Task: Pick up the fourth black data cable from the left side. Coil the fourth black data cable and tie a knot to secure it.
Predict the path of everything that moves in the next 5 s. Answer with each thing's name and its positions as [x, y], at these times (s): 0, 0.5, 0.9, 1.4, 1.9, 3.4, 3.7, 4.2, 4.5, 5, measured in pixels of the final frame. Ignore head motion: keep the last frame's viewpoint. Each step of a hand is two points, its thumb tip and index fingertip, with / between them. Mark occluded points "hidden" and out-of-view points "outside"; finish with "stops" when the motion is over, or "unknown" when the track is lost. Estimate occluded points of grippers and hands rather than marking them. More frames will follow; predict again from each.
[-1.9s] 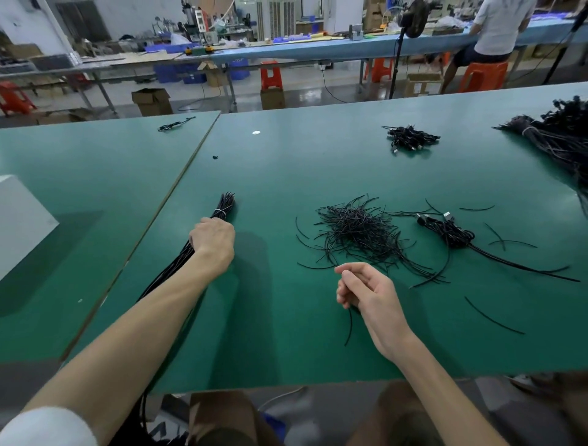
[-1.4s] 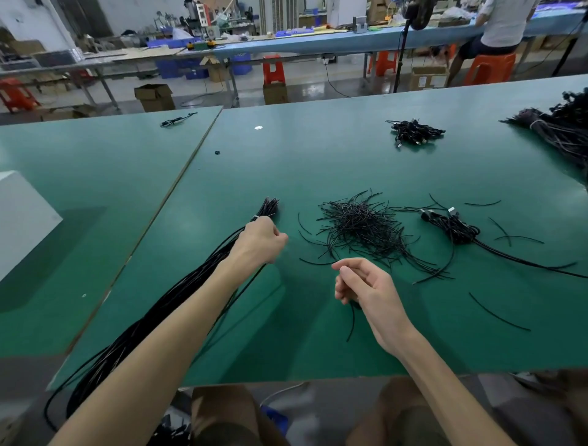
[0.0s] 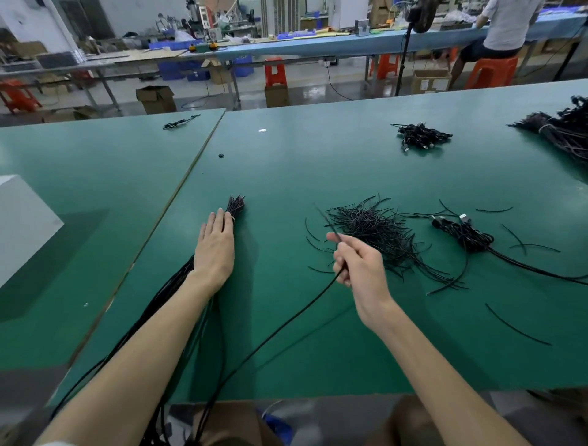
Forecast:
black USB data cable: [289, 320] [314, 310] [318, 248] [342, 258] [371, 238] [340, 245] [340, 251] [329, 276] [323, 274] [318, 279]
left hand: [212, 245]/[222, 210] [311, 322]/[311, 340] [327, 223]/[340, 230] [313, 202]/[321, 202] [326, 300]/[342, 274] [286, 256]/[301, 263] [281, 249]/[285, 266] [255, 242]/[262, 258] [255, 240]/[265, 255] [258, 239]/[280, 242]
right hand: [339, 250]/[328, 239] [386, 232]/[379, 220] [345, 248]/[338, 240] [339, 257]/[320, 279] [362, 251]/[346, 263] [317, 292]/[320, 280] [315, 297]/[317, 284] [322, 279]/[325, 282] [327, 274]/[328, 280] [322, 278]/[323, 282]

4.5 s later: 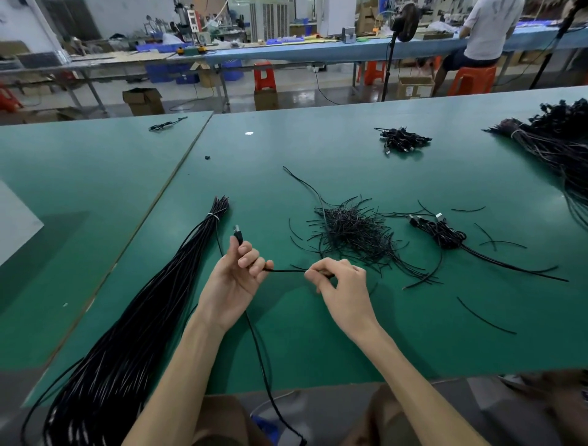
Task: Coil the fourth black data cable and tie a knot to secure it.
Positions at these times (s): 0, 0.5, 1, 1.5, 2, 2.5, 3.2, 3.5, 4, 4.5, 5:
black USB data cable: [303, 270] [299, 275] [295, 283] [291, 290] [306, 284] [301, 270] [300, 251] [303, 259] [297, 261] [283, 270] [278, 276]
left hand: [237, 238]/[246, 252] [240, 237]/[261, 239] [233, 238]/[264, 242] [233, 238]/[261, 254] [299, 287]/[319, 298] [291, 280]/[308, 276] [292, 256]/[300, 240] [301, 258]/[310, 261] [299, 254]/[319, 258] [275, 240]/[307, 248] [253, 236]/[255, 253]
right hand: [307, 270]/[309, 276] [303, 275]/[304, 278] [298, 282]/[299, 284] [295, 285]/[291, 284] [306, 296]/[299, 288] [316, 269]/[307, 267] [317, 263]/[311, 259] [320, 263]/[309, 268] [311, 267]/[300, 264] [296, 284]/[289, 283] [299, 279]/[298, 289]

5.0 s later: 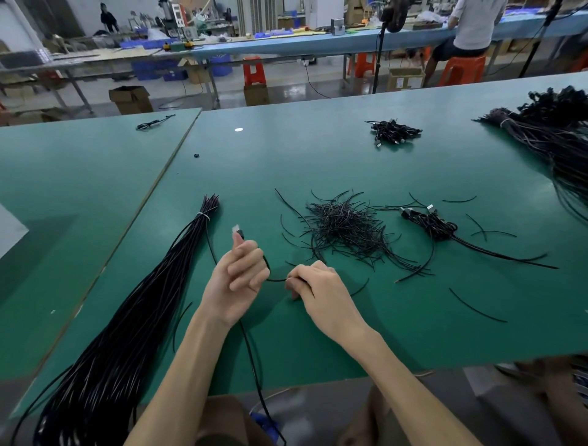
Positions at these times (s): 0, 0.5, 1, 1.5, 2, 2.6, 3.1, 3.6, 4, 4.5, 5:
black USB data cable: [270, 274] [294, 270] [280, 257] [275, 264] [282, 273] [284, 261] [278, 251] [270, 267] [281, 270] [252, 261] [279, 249]
left hand: [243, 234]/[245, 252] [292, 278]/[285, 293] [288, 263]/[291, 246] [266, 239]/[298, 243] [293, 261]/[279, 292] [281, 276]/[286, 272] [266, 227]/[292, 228] [271, 243]/[269, 278] [286, 278]/[281, 294] [234, 244]/[222, 249] [251, 230]/[265, 254]
right hand: [292, 277]/[290, 287] [308, 283]/[297, 285] [305, 267]/[295, 262] [286, 276]/[281, 281] [284, 288]/[291, 273] [303, 269]/[295, 256] [293, 273]/[288, 282] [281, 277]/[302, 296] [297, 269]/[296, 285] [306, 263]/[302, 279] [285, 282]/[289, 246]

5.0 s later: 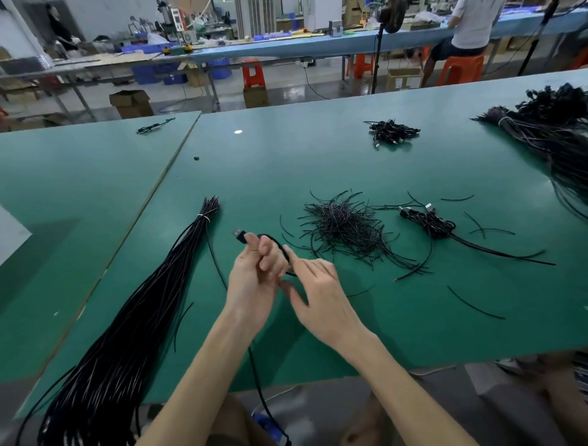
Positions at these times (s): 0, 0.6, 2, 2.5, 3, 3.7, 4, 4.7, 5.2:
black USB data cable: [278, 248] [289, 258] [280, 275] [281, 276] [283, 275] [282, 274] [278, 272] [281, 268] [282, 267]
left hand: [250, 230]/[264, 254] [264, 240]/[268, 255] [269, 250]/[275, 277] [270, 251]/[275, 279] [269, 249]/[271, 280] [269, 251]/[271, 279] [268, 252]/[272, 281] [281, 269]/[288, 277] [286, 272]/[282, 254]
right hand: [285, 281]/[288, 246] [290, 274]/[291, 244] [296, 276]/[288, 270] [293, 276]/[290, 275] [294, 274]/[294, 273] [280, 291]/[283, 268] [280, 290]/[284, 255] [302, 277]/[293, 250] [298, 280]/[294, 252]

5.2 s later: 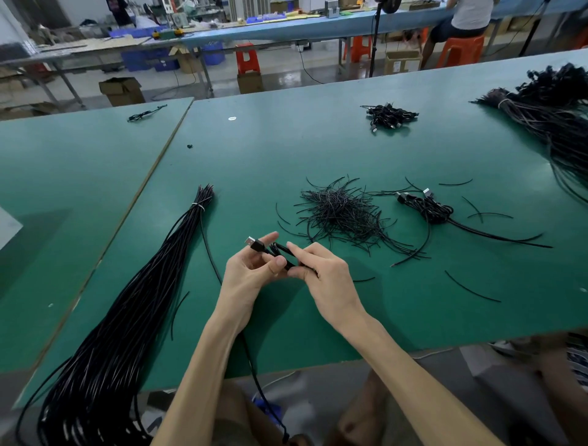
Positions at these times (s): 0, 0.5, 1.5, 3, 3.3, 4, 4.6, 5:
black USB data cable: [280, 254] [276, 256] [274, 257] [282, 253] [278, 254] [278, 253] [310, 245] [323, 237]
left hand: [284, 258]/[281, 241] [278, 260]/[283, 249] [272, 261]/[282, 257] [286, 248]/[291, 259] [282, 254]/[287, 256] [285, 251]/[288, 256] [269, 221]/[288, 226] [326, 225]/[320, 227]
right hand: [297, 266]/[293, 239] [284, 271]/[286, 245] [280, 271]/[287, 266] [294, 261]/[290, 275] [286, 265]/[290, 279] [291, 255]/[286, 275] [321, 248]/[317, 268] [333, 243]/[327, 263]

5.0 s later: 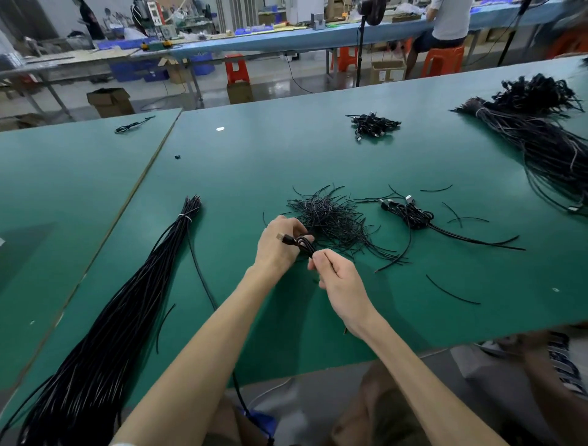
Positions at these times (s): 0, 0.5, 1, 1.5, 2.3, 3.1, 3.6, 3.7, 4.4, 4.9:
black USB data cable: [306, 246] [307, 246] [315, 244] [310, 253] [301, 254] [307, 248] [304, 253] [303, 253] [292, 259] [289, 259]
black twist tie: hidden [288, 241] [305, 259] [312, 257] [305, 259] [312, 254] [309, 258] [309, 258] [296, 262] [293, 264]
left hand: [311, 234]/[305, 236] [282, 234]/[287, 235] [305, 259]/[303, 261] [310, 260]/[311, 251] [293, 263]/[314, 241] [314, 259]/[283, 236] [309, 266]/[313, 254] [310, 265]/[311, 257] [293, 269]/[301, 271] [293, 271]/[296, 275]
right hand: [316, 252]/[310, 272] [319, 250]/[311, 269] [324, 248]/[314, 266] [316, 251]/[306, 269] [310, 256]/[299, 269] [318, 249]/[310, 272] [315, 252]/[297, 248] [315, 253]/[297, 255] [303, 258]/[303, 285] [300, 260]/[301, 286]

